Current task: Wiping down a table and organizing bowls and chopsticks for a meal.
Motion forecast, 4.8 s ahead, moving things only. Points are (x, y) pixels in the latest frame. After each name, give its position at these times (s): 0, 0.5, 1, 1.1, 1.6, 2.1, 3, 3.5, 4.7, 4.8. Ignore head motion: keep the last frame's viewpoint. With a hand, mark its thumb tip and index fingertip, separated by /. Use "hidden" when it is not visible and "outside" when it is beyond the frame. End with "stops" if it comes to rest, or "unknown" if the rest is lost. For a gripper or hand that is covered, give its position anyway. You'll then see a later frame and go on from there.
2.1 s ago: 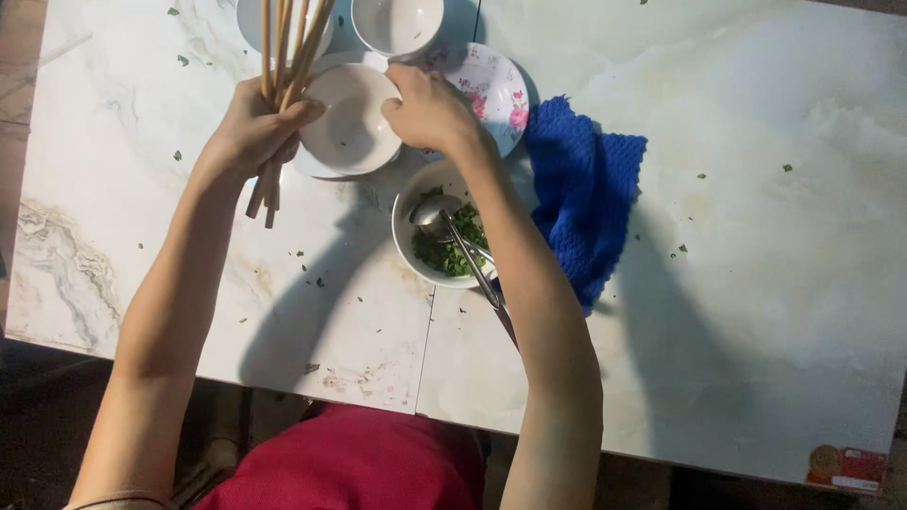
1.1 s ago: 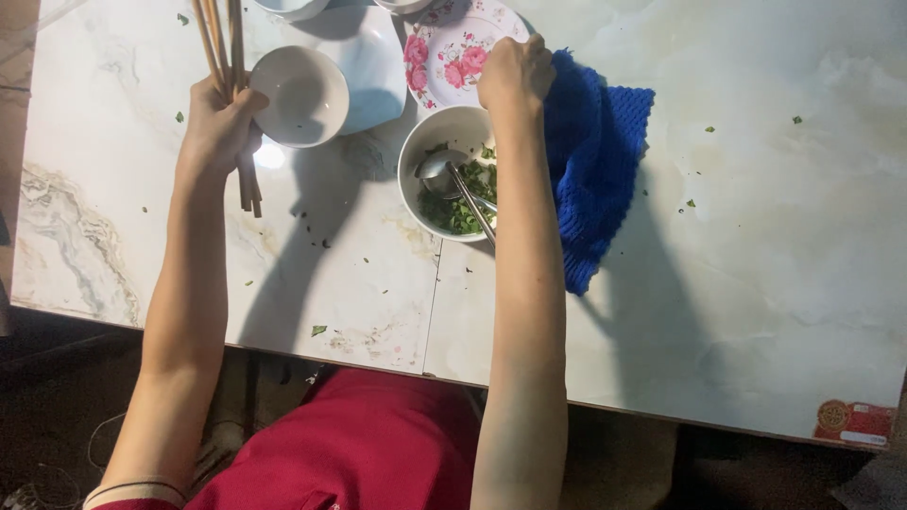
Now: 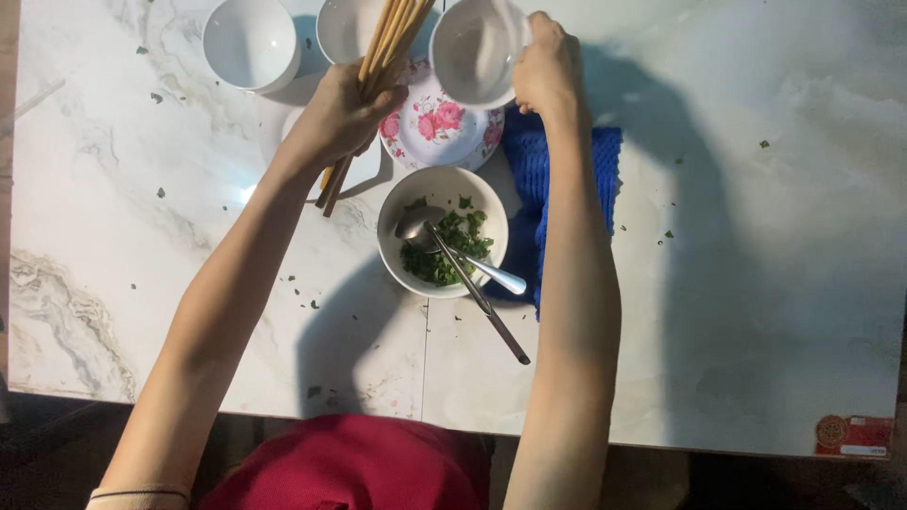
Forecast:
small white bowl: (479, 52) (517, 64) (507, 53) stops
pink floral plate: (441, 118) (441, 118) (426, 101) (425, 99) (426, 89) (416, 93) stops
large white bowl of chopped herbs: (442, 231) (442, 231) (442, 231) (442, 231) (442, 231) (417, 190) (356, 180) (363, 177) (368, 190) (368, 190)
bundle of wooden chopsticks: (367, 92) (337, 106) (347, 138) (343, 140) (332, 145) (299, 141) (287, 144) (274, 144) (236, 129) (257, 137)
long-handled metal ladle: (461, 276) (461, 276) (461, 276) (461, 276) (461, 276) (461, 276) (306, 232) (325, 233) (246, 142) (263, 159)
metal spoon: (475, 264) (475, 264) (475, 264) (475, 264) hidden hidden hidden hidden (356, 189) (358, 187)
left hand: (401, 93)/(392, 99) (365, 125)/(371, 108) (367, 158)/(355, 132) (364, 160)/(353, 131) (353, 156)/(350, 137) (330, 144)/(332, 136) (319, 145)/(320, 137) (309, 145)/(311, 134) (275, 134)/(270, 134) (300, 147)/(288, 130)
right hand: (524, 56)/(521, 32) (550, 88)/(559, 73) (421, 121)/(413, 102) (413, 131)/(409, 128) (392, 139)/(414, 133) (432, 141)/(428, 136) (305, 208)/(305, 207) (336, 207)/(338, 212) (342, 236)/(367, 233) (360, 240)/(370, 238)

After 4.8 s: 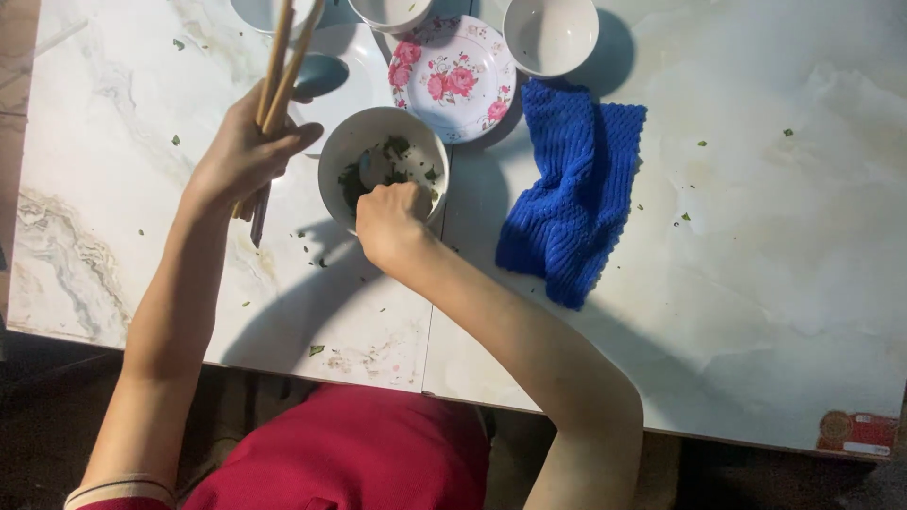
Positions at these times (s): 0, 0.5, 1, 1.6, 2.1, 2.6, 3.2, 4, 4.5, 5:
large white bowl of chopped herbs: (384, 171) (392, 162) (386, 160) (382, 179) (376, 189) (377, 180) (378, 188) stops
bundle of wooden chopsticks: (268, 113) (320, 121) (311, 121) (282, 124) (287, 134) (293, 139) (222, 122) (291, 139) (269, 131) (244, 129)
long-handled metal ladle: (278, 144) (322, 151) (315, 149) (291, 165) (295, 171) (298, 171) (242, 140) (301, 168) (284, 157) (270, 152)
metal spoon: (377, 176) (393, 176) (411, 176) (484, 74) (387, 164) (389, 200) (360, 79) (388, 142) (404, 178) (397, 27)
left hand: (314, 127)/(301, 106) (348, 147)/(347, 126) (341, 142)/(336, 130) (318, 133)/(322, 128) (328, 141)/(329, 134) (331, 152)/(333, 140) (259, 109)/(265, 94) (335, 156)/(334, 133) (314, 138)/(319, 125) (293, 129)/(297, 113)
right hand: (373, 226)/(383, 224) (427, 125)/(435, 133) (438, 170)/(435, 166) (506, 71)/(503, 72) (418, 140)/(422, 150) (406, 180)/(406, 181) (386, 79)/(385, 89) (415, 199)/(422, 198) (442, 174)/(430, 171) (422, 37)/(420, 41)

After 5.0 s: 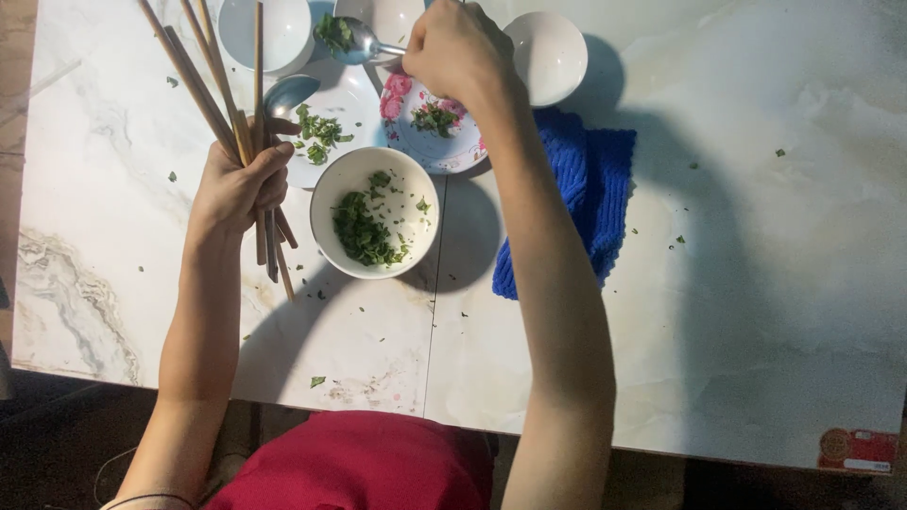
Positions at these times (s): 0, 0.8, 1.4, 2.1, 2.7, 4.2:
bundle of wooden chopsticks: (242, 149) (235, 144) (243, 174) (243, 151) (146, 132) (286, 147)
long-handled metal ladle: (268, 170) (257, 155) (253, 152) (264, 148) (172, 118) (302, 156)
metal spoon: (388, 50) (396, 179) (379, 160) (392, 206) (276, 8) (389, 224)
left hand: (290, 148)/(294, 132) (273, 128)/(279, 123) (268, 153)/(272, 147) (283, 142)/(287, 138) (184, 107)/(190, 103) (333, 169)/(323, 154)
right hand: (413, 59)/(411, 62) (421, 158)/(423, 165) (404, 168)/(404, 178) (418, 204)/(416, 201) (300, 22)/(304, 28) (413, 218)/(416, 213)

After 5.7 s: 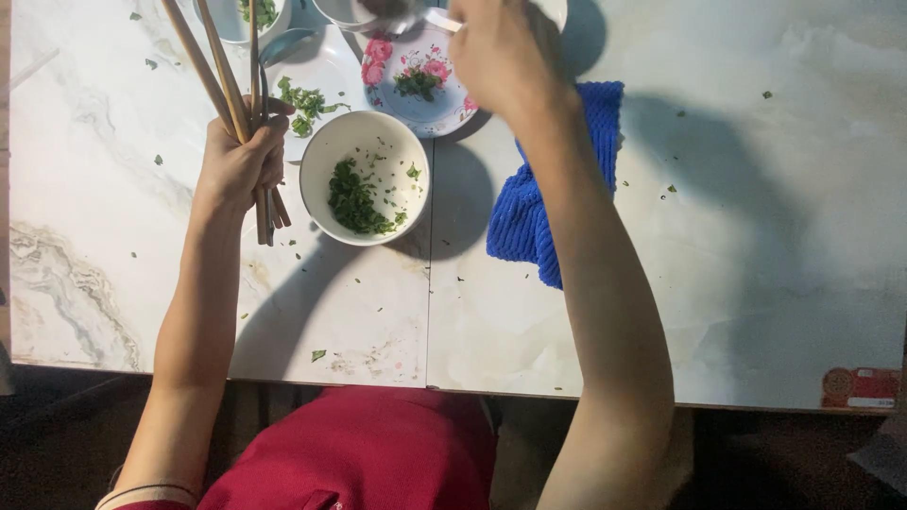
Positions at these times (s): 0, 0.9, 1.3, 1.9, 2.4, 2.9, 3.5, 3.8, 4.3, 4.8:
bundle of wooden chopsticks: (245, 120) (206, 122) (193, 127) (154, 123) (155, 125) (214, 138) (195, 126) (205, 130) (235, 154) (160, 134)
long-handled metal ladle: (264, 120) (227, 118) (222, 130) (197, 128) (193, 130) (240, 141) (213, 134) (226, 126) (267, 166) (322, 31)
metal spoon: (429, 16) (408, 140) (400, 187) outside (377, 60) (377, 141) (216, 125) (216, 135) (247, 154) (179, 133)
left hand: (284, 121)/(288, 113) (249, 122)/(257, 111) (245, 130)/(251, 119) (213, 124)/(220, 112) (215, 129)/(221, 117) (258, 137)/(265, 130) (195, 80)/(215, 106) (229, 103)/(235, 124) (276, 182)/(296, 174) (209, 137)/(225, 127)
right hand: (465, 33)/(466, 31) (379, 196)/(383, 201) (429, 185)/(428, 185) outside (415, 70)/(407, 73) (402, 152)/(403, 147) (367, 134)/(378, 98) (406, 154)/(425, 136) (343, 109)/(363, 45) outside

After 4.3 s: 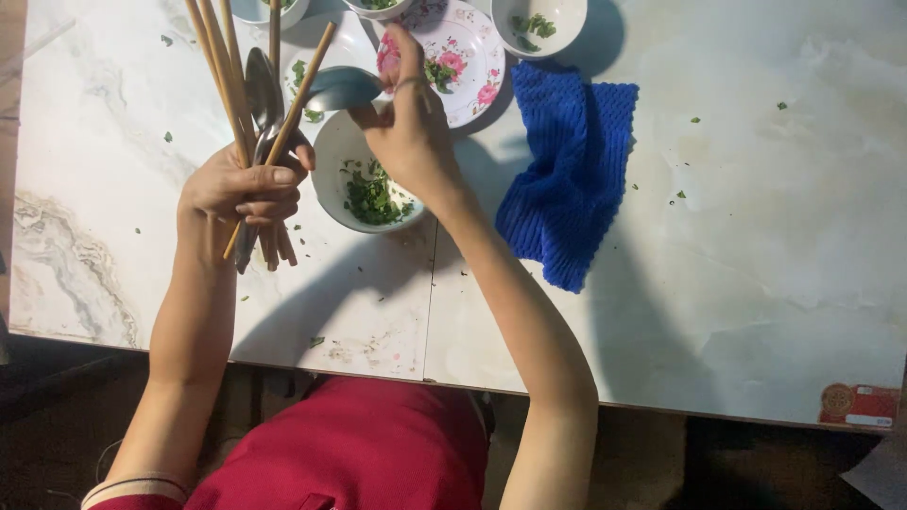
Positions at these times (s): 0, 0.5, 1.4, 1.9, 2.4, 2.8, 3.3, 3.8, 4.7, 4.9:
large white bowl of chopped herbs: (374, 167) (374, 167) (374, 167) (369, 162) (353, 176) stops
bundle of wooden chopsticks: (248, 142) (173, 118) (233, 118) (282, 118) (208, 120) (247, 124) (258, 115) (261, 95) (238, 108) (248, 104)
long-handled metal ladle: (283, 156) (354, 19) (398, 224) stops
metal spoon: (261, 142) (192, 117) (253, 118) (294, 115) (226, 101) (255, 113) (269, 103) (271, 87) (255, 105) (267, 94)
pair of wooden chopsticks: hidden hidden hidden hidden hidden hidden hidden (307, 81) outside outside
left hand: (289, 172)/(309, 164) (223, 123)/(239, 113) (290, 137)/(284, 110) (322, 135)/(322, 120) (250, 106)/(262, 97) (274, 105)/(298, 87) (279, 86)/(307, 76) (281, 61)/(321, 48) (274, 101)/(312, 74) (274, 74)/(293, 70)
right hand: (360, 100)/(383, 35) outside (436, 96)/(443, 90) (425, 167)/(442, 159) (357, 141)/(380, 129) (335, 148)/(360, 155) (333, 130)/(358, 140) (318, 124)/(332, 130) (455, 38)/(476, 9) (541, 8)/outside

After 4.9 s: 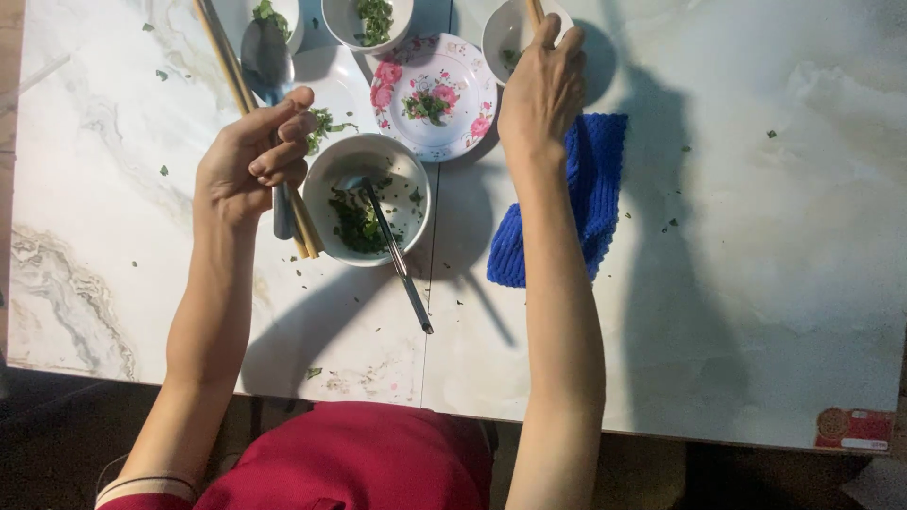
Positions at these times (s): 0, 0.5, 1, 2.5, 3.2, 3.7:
small white bowl: (526, 40) (526, 40) (526, 40) (527, 11) outside outside
bundle of wooden chopsticks: (258, 130) (270, 122) (275, 120) (231, 92) (237, 106) (245, 102)
metal spoon: (276, 120) (296, 129) (301, 128) (264, 102) (266, 113) (277, 101)
pair of wooden chopsticks: (539, 25) (525, 35) (532, 33) (496, 21) (480, 3) (500, 20)
left hand: (283, 102)/(301, 98) (307, 112)/(312, 111) (308, 107)/(319, 96) (274, 94)/(283, 67) (274, 102)/(285, 83) (279, 84)/(299, 59)
right hand: (529, 40)/(547, 23) (510, 42)/(536, 58) (516, 41)/(544, 45) (508, 35)/(510, 17) (481, 43)/outside (361, 67)/(389, 54)

